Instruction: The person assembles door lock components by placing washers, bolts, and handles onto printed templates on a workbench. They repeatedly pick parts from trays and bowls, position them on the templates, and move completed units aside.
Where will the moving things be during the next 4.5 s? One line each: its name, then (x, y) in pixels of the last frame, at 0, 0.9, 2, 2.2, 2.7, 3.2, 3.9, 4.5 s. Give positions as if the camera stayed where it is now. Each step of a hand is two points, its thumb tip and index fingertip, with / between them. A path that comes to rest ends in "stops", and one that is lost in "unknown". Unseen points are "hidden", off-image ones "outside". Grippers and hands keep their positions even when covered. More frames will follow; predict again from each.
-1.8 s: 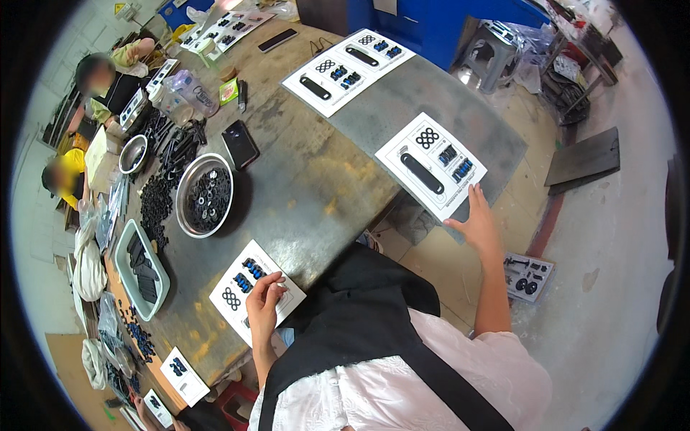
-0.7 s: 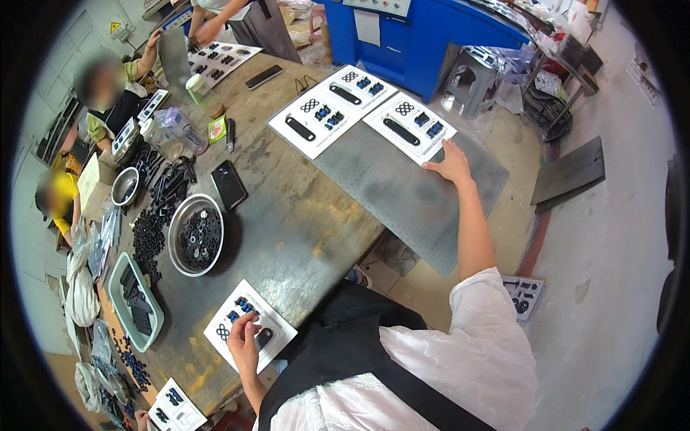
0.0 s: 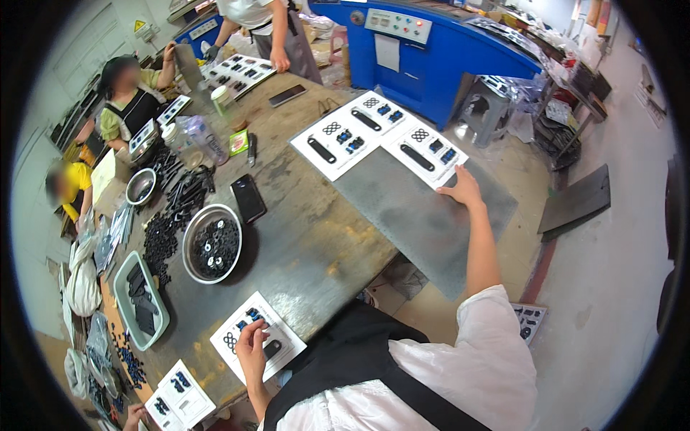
white template card with hardware: (257, 338) (257, 338) (369, 272) (397, 263) (453, 250) (459, 246) (482, 212) (481, 200)
left hand: (259, 329)/(262, 321) (236, 368)/(237, 368) (313, 284)/(314, 282) (340, 267)/(341, 263) (407, 238)/(407, 234) (420, 281)/(420, 256) (454, 244)/(454, 215) (451, 234)/(452, 207)
right hand: (438, 192)/(460, 165) (294, 330)/(289, 306) (420, 272)/(412, 261) (446, 270)/(441, 259) (484, 277)/(486, 266) (482, 282)/(494, 267) (505, 247)/(508, 237) (503, 234)/(509, 224)

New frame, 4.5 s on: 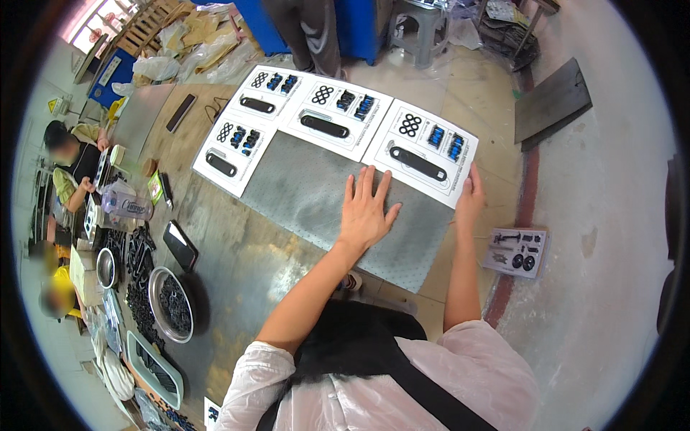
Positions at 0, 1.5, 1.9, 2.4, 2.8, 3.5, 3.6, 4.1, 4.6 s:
white template card with bolts: (211, 414) (211, 414) (211, 414) (227, 427) (231, 415) (243, 365) (248, 353) (261, 309) (259, 306)
white template card with bolts: outside outside outside outside outside (242, 399) (243, 389) (254, 356) (252, 359)
left hand: (397, 204)/(388, 171) (217, 417)/(210, 414) outside outside outside (244, 419)/(243, 420) (246, 412)/(245, 413) (255, 389)/(252, 390) (229, 396)/(232, 394)
right hand: (468, 178)/(472, 162) (320, 226)/(308, 213) (248, 411)/(240, 404) (234, 401)/(231, 393) (238, 403)/(233, 394) (272, 299)/(267, 302) (276, 280)/(272, 285) (291, 227)/(290, 231) (198, 307)/(186, 304)

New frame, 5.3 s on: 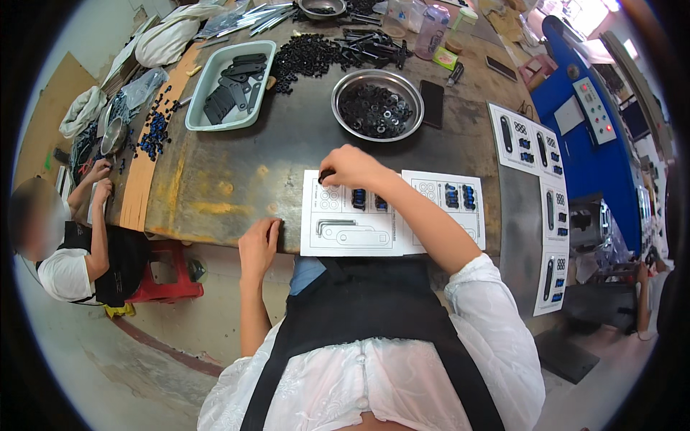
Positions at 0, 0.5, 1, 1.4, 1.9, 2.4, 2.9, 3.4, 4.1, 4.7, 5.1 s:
bunch of black washers: (326, 176) (327, 188) (327, 191) (329, 192) stops
left hand: (275, 223)/(276, 221) (270, 229)/(270, 229) (317, 204)/(323, 192) (302, 195)/(308, 187) (310, 208)/(321, 199) (311, 208)/(320, 200) (304, 217)/(315, 206) (312, 218)/(324, 207) (313, 207)/(327, 195) (312, 200)/(324, 187) (362, 212)/(376, 203)
right hand: (330, 182)/(326, 173) (335, 189)/(331, 179) (370, 172)/(365, 162) (430, 194)/(427, 186) (351, 207)/(335, 199) (348, 205)/(331, 193) (342, 211)/(329, 197) (354, 216)/(337, 203) (352, 206)/(338, 194) (354, 198)/(339, 187) (449, 204)/(436, 192)

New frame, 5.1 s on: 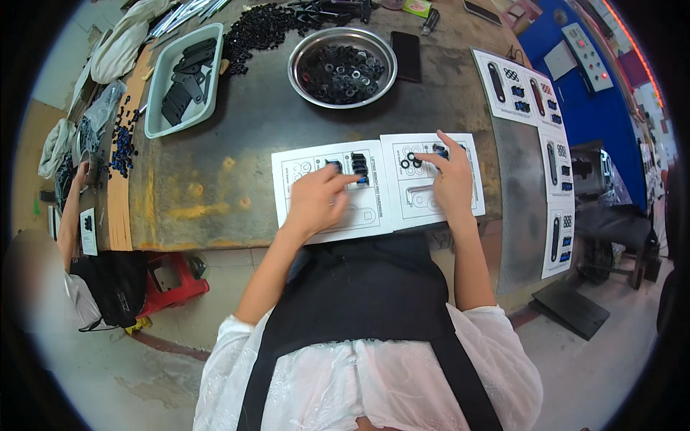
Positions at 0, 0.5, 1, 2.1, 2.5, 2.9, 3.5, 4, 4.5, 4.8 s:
pair of black washers: hidden hidden hidden hidden (324, 71) (388, 113) (404, 143) (406, 148) stops
left hand: (338, 191)/(353, 178) (389, 178)/(399, 167) (392, 187)/(403, 173) (339, 80)/(342, 75) (325, 78)/(322, 77) (385, 106)/(383, 105) (391, 148)/(394, 143) (391, 153)/(398, 149) (395, 158)/(398, 153) (349, 139)/(349, 137)
right hand: (438, 167)/(420, 155) (432, 181)/(417, 168) (433, 184)/(419, 170) (463, 164)/(449, 146) (492, 177)/(484, 158) (476, 171)/(466, 151) (424, 152)/(414, 144) (425, 156)/(415, 150) (429, 161)/(417, 153) (461, 158)/(452, 141)

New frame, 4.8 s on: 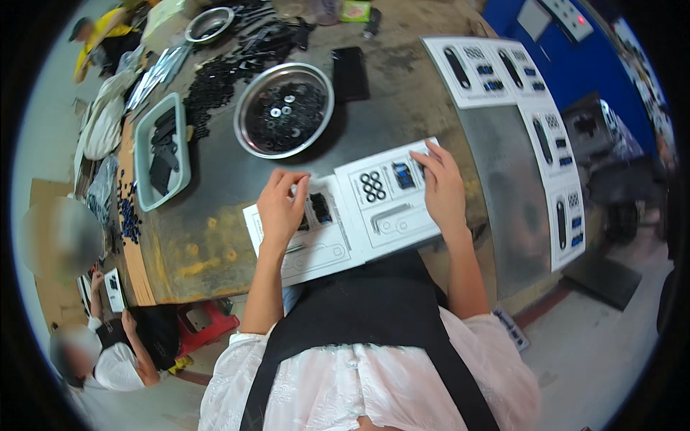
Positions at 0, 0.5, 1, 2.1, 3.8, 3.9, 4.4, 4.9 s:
flat black metal plate with holes: hidden hidden (164, 167) (278, 245) (313, 264) (315, 263) (313, 260) (307, 253)
flat black metal plate with holes: hidden hidden hidden (339, 224) (317, 264) (319, 263) hidden hidden
left hand: (307, 181)/(307, 178) (166, 170)/(160, 172) (163, 171)/(162, 172) (265, 230)/(265, 233) (304, 264)/(299, 257) (305, 264)/(300, 257) (301, 267)/(294, 261) (291, 265)/(287, 264)
right hand: (430, 171)/(415, 156) (387, 183)/(370, 174) (382, 185)/(364, 176) (336, 210)/(318, 210) (323, 271)/(311, 248) (328, 270)/(314, 248) (333, 263)/(320, 251) (325, 254)/(317, 242)

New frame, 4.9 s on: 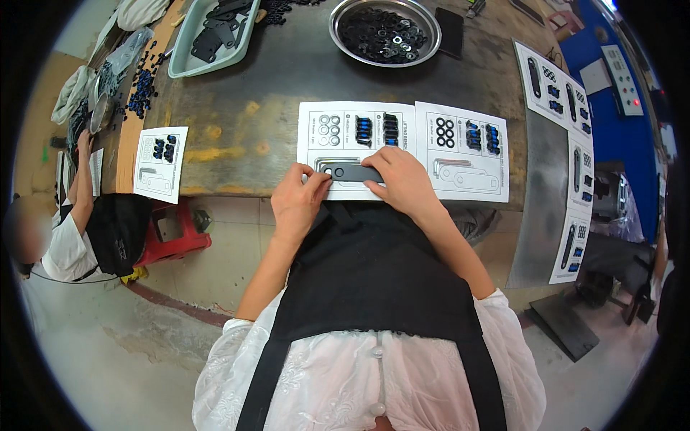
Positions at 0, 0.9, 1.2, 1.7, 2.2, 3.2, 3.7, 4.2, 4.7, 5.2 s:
flat black metal plate with holes: hidden hidden hidden hidden (213, 46) (234, 15) (373, 89) (360, 114) (381, 122) (454, 159)
flat black metal plate with holes: hidden hidden hidden hidden hidden (233, 17) (400, 111) (483, 153) (483, 185) (490, 182)
left hand: (327, 182)/(324, 178) (215, 39)/(205, 47) (205, 45)/(198, 52) (215, 45)/(203, 56) (214, 46)/(200, 45) (235, 8)/(229, 2) (376, 82)/(374, 70) (362, 106)/(361, 99) (382, 115)/(383, 109) (452, 153)/(450, 152)
right hand: (370, 181)/(370, 164) (408, 166)/(402, 156) (426, 165)/(420, 159) (416, 159)/(409, 153) (424, 164)/(417, 160) (422, 160)/(414, 153) (407, 136)/(389, 133) (489, 169)/(475, 164) (476, 191)/(470, 184) (457, 186)/(458, 171)

